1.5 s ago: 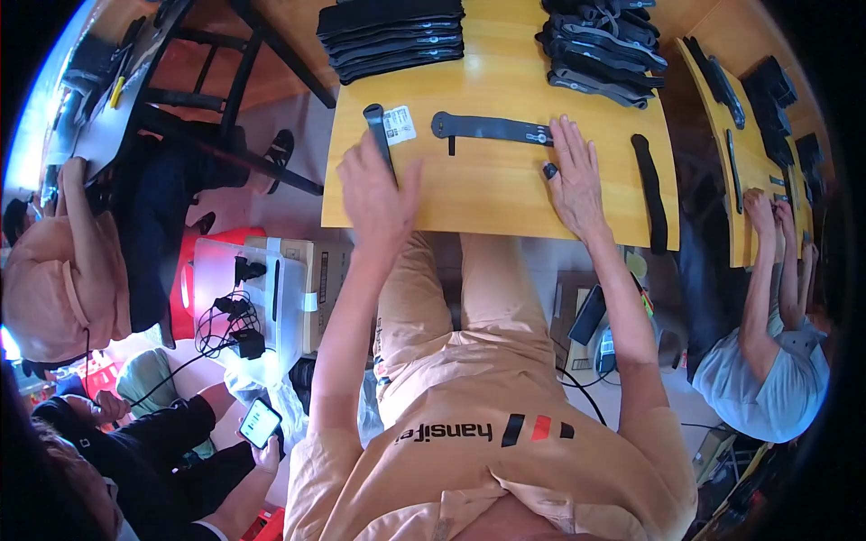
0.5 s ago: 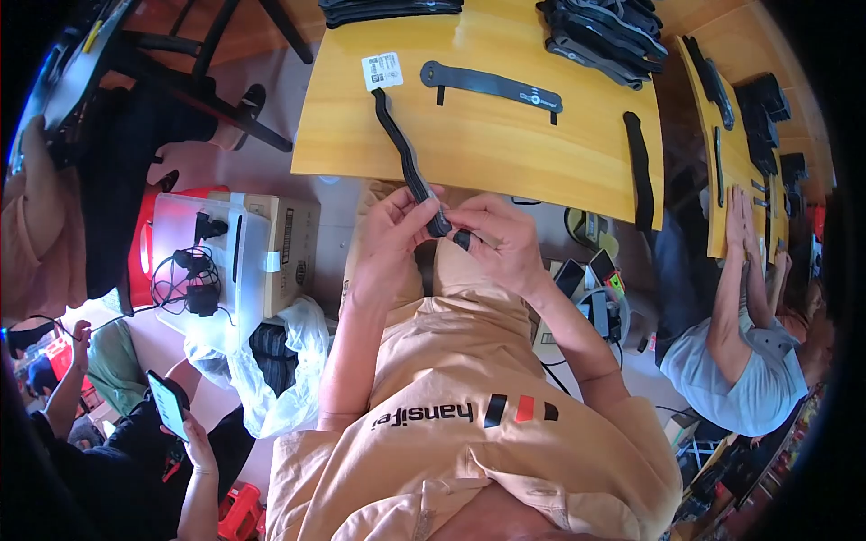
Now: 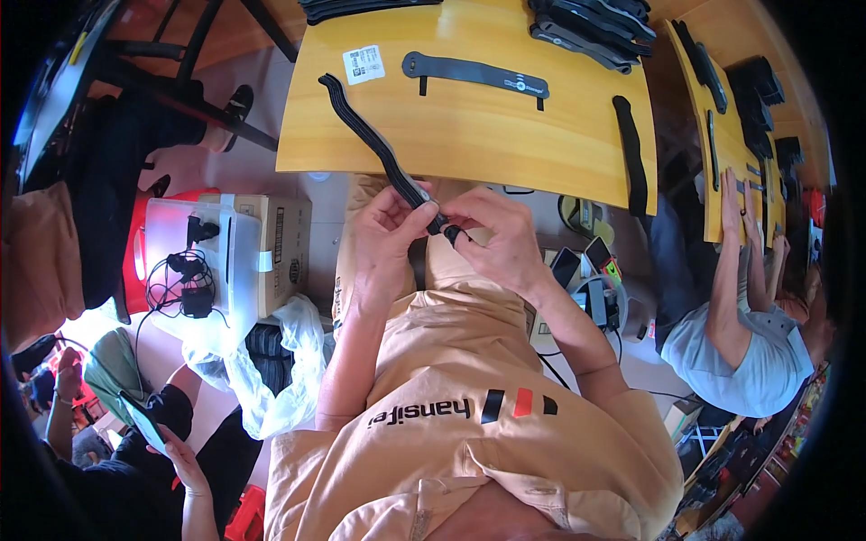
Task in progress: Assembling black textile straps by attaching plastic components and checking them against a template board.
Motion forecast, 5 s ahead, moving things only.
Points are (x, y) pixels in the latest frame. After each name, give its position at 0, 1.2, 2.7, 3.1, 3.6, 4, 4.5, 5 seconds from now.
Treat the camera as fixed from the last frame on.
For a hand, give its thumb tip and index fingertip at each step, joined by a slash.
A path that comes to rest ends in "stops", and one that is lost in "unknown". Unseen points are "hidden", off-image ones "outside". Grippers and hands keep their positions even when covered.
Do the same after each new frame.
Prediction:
bundle of dark gray straps: (383, 153) (372, 162) (372, 161) (376, 159) (381, 167) stops
left hand: (432, 204)/(424, 187) (435, 205)/(422, 192) (442, 210)/(428, 197) (450, 220)/(432, 195) (446, 218)/(435, 199) (449, 220)/(435, 204) (448, 220)/(434, 207) (444, 214)/(447, 224)
right hand: (462, 230)/(448, 211) (470, 227)/(451, 211) (458, 241)/(459, 215) (461, 237)/(459, 213) (480, 236)/(462, 217) (474, 237)/(463, 222) (460, 245)/(460, 226) (457, 240)/(462, 224)

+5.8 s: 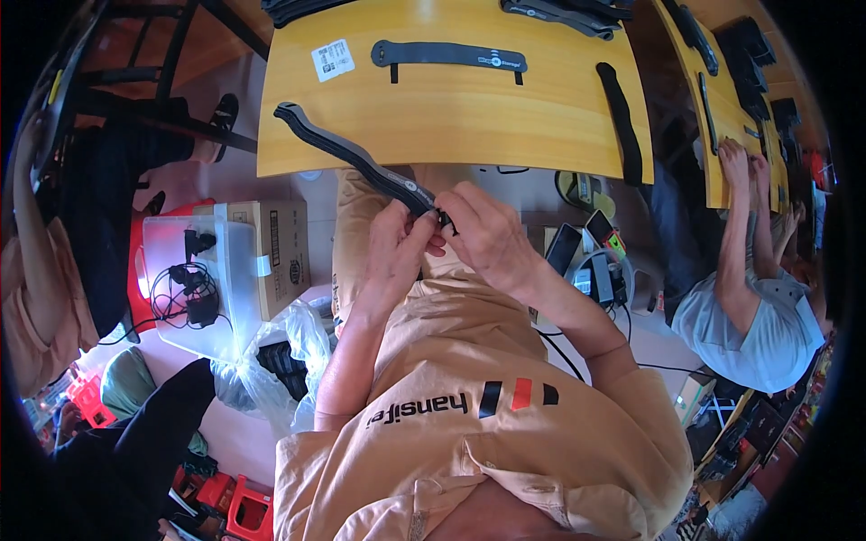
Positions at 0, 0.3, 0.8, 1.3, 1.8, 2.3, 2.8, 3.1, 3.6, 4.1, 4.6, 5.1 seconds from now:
bundle of dark gray straps: (359, 160) (356, 155) (392, 161) (404, 162) (414, 181) (433, 190) (376, 254) (284, 155) (298, 86) stops
dark gray logo strap: hidden hidden hidden hidden hidden hidden (689, 115) (673, 167) (549, 158) (493, 208) (455, 130) (447, 83)
left hand: (431, 213)/(438, 210) (429, 213)/(435, 212) (429, 232)/(438, 239) (419, 231)/(422, 256) (425, 243)/(428, 277) (439, 249)/(440, 282) (274, 295)/(277, 332) (246, 221)/(268, 263) (298, 173)/(343, 199) (511, 214)/(514, 181) (382, 136)/(386, 139) (377, 81)/(377, 86)
right hand: (448, 227)/(449, 212) (448, 224)/(445, 212) (459, 241)/(456, 224) (444, 248)/(440, 241) (464, 244)/(468, 265) (459, 269)/(465, 260) (743, 144)/(739, 160) (741, 157)/(733, 176) (642, 180)/(630, 162) (545, 196)/(514, 177) (551, 131)/(543, 119) (538, 93)/(526, 79)

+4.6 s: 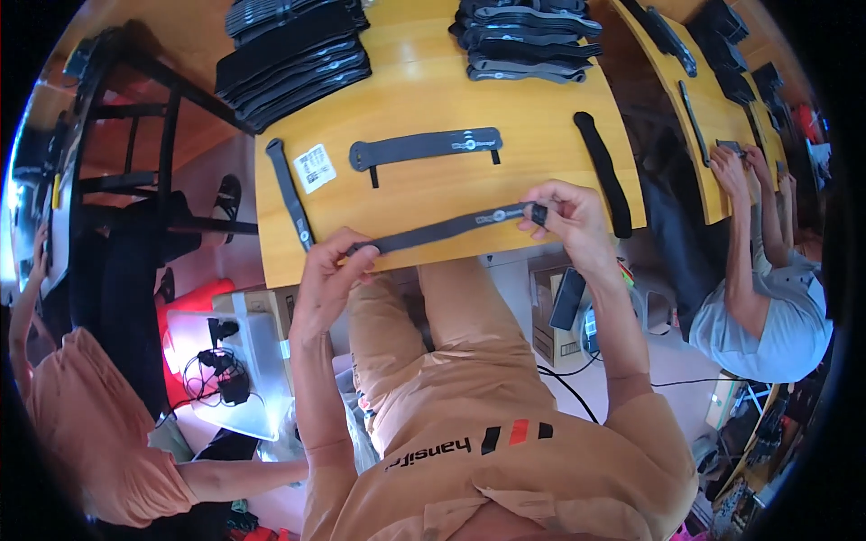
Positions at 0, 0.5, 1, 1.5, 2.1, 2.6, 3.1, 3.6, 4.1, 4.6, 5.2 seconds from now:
dark gray logo strap: (440, 230) (427, 173) (429, 160) (432, 161) (433, 161) (434, 159) (431, 159) (432, 159) (435, 155) (431, 154) (423, 159)
left hand: (373, 247)/(378, 247) (362, 185)/(363, 188) (362, 173)/(354, 177) (360, 177)/(355, 184) (361, 176)/(354, 181) (361, 175)/(355, 182) (360, 173)/(354, 181) (362, 170)/(355, 178) (365, 165)/(348, 162) (380, 176)/(350, 145) (381, 170)/(334, 144)
right hand: (533, 210)/(525, 200) (519, 166)/(504, 154) (511, 161)/(508, 146) (514, 163)/(518, 145) (513, 163)/(518, 145) (510, 162)/(518, 145) (510, 160)/(517, 148) (508, 161)/(516, 149) (508, 153)/(515, 144) (512, 163)/(511, 133) (483, 170)/(489, 125)

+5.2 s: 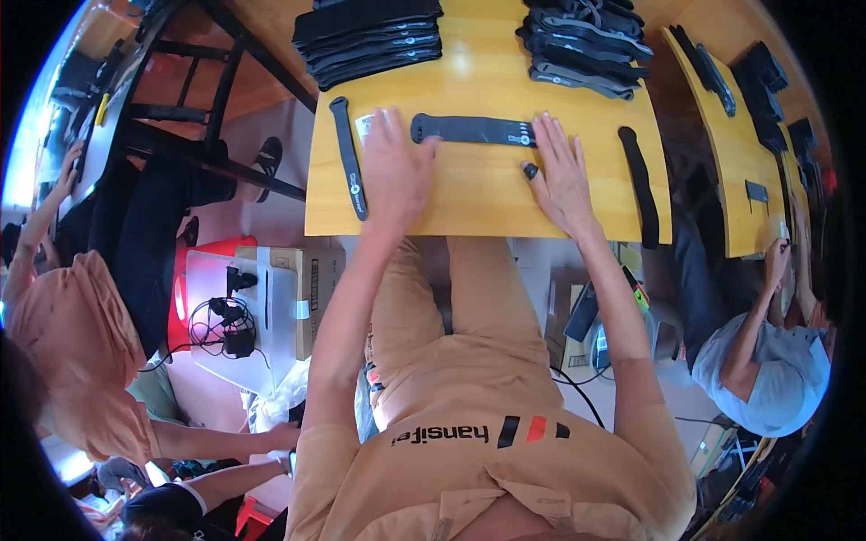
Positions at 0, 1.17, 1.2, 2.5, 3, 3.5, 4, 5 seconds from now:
bundle of dark gray straps: (348, 157) (415, 235) (417, 233) (406, 226) (401, 225) (399, 229) (401, 230) (426, 224)
left hand: (436, 143)/(395, 112) (441, 245)/(444, 255) (443, 246)/(447, 255) (472, 271)/(457, 257) (473, 272)/(458, 252) (469, 273)/(457, 253) (469, 272)/(457, 256) (468, 283)/(462, 291)
right hand: (528, 162)/(540, 121) (470, 296)/(458, 275) (471, 295)/(460, 274) (488, 289)/(486, 275) stops

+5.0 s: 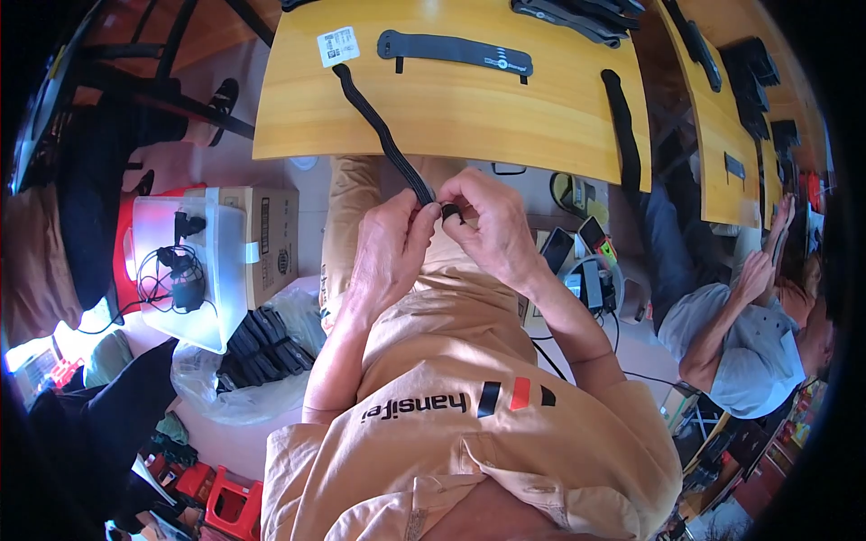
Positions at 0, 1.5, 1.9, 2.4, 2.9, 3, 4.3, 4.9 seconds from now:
bundle of dark gray straps: (387, 142) (400, 181) (396, 177) (411, 169) (278, 267) (242, 233) (304, 84) (304, 84)
dark gray logo strap: hidden hidden hidden hidden (650, 126) (660, 190) (489, 192) (458, 89)
left hand: (433, 208)/(425, 218) (410, 259)/(411, 259) (411, 215)/(416, 255) (410, 218)/(410, 257) (200, 298)/(200, 328) (177, 287)/(186, 320) (460, 215)/(458, 216) (382, 85)/(382, 87)
right hand: (449, 213)/(449, 198) (433, 270)/(427, 266) (457, 188)/(467, 230) (427, 237)/(445, 246) (709, 160)/(705, 156) (700, 170)/(695, 193) (564, 186)/(547, 160) (541, 109)/(539, 105)

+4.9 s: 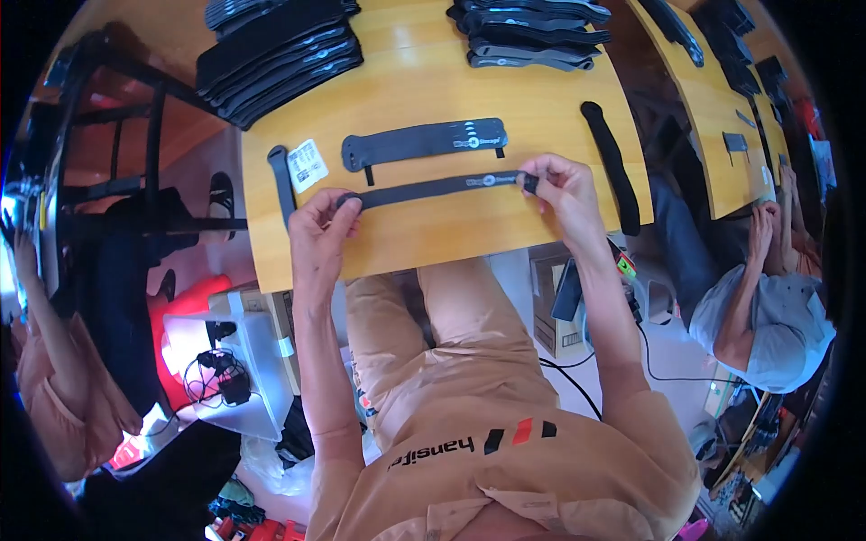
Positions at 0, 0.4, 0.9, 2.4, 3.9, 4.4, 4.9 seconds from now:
dark gray logo strap: (433, 187) (427, 158) (428, 160) (427, 160) (416, 162) stops
left hand: (358, 202)/(359, 202) (353, 173)/(347, 170) stops
right hand: (523, 178)/(520, 174) (508, 155)/(505, 148) (516, 159)/(507, 146) (509, 154)/(508, 147) (473, 180)/(480, 129) (473, 176)/(478, 124) (558, 142)/(551, 128)

